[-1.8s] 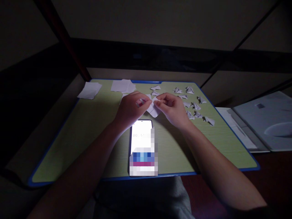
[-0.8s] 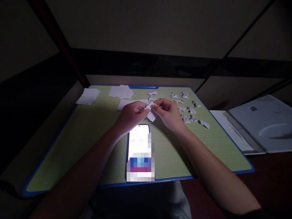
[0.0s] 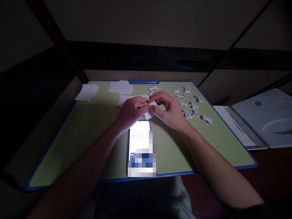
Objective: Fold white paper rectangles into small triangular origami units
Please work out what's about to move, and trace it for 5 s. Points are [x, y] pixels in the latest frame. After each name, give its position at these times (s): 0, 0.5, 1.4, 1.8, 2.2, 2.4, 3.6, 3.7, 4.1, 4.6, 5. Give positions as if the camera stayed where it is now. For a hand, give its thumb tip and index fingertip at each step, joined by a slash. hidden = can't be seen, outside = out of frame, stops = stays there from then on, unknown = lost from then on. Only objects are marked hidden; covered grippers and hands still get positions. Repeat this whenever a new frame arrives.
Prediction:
right hand: [151, 106]/[148, 105] [151, 104]/[150, 103] [151, 104]/[150, 103] [150, 104]/[150, 104] [148, 102]/[153, 101] [149, 100]/[153, 103] [152, 101]/[153, 105] [151, 101]/[153, 105] [150, 101]/[152, 103] [151, 100]/[152, 104] [150, 102]/[150, 104]

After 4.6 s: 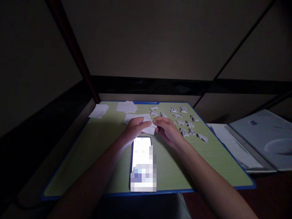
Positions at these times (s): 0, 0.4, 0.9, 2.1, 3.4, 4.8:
partly folded white paper: [149, 128] [149, 127] [149, 128] [149, 126] [149, 126] [147, 121]

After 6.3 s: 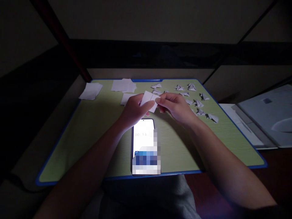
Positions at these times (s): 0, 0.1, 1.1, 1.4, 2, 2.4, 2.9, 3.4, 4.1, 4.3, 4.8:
right hand: [154, 99]/[161, 106] [154, 99]/[160, 106] [157, 103]/[160, 107] [156, 104]/[160, 107] [155, 100]/[158, 106] [156, 100]/[158, 107] [154, 100]/[158, 106] [158, 94]/[159, 104] [158, 97]/[158, 101] [156, 98]/[157, 98] [156, 99]/[157, 95]

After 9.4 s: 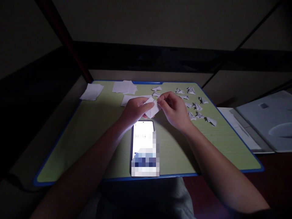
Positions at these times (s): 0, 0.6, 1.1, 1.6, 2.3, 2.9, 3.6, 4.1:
right hand: [158, 100]/[160, 103] [155, 104]/[154, 105] [156, 101]/[157, 105] [154, 103]/[156, 106] [154, 101]/[156, 107] [154, 101]/[156, 106] [154, 100]/[157, 106] [156, 101]/[156, 102]

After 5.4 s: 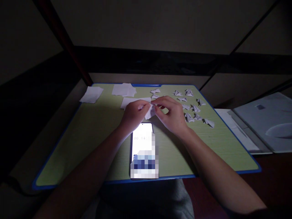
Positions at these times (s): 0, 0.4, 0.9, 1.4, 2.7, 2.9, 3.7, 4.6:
right hand: [156, 108]/[150, 105] [154, 109]/[153, 108] [155, 108]/[155, 109] [156, 108]/[153, 108] [152, 109]/[152, 109] [152, 108]/[152, 108] [151, 107]/[153, 108] [156, 103]/[155, 102]

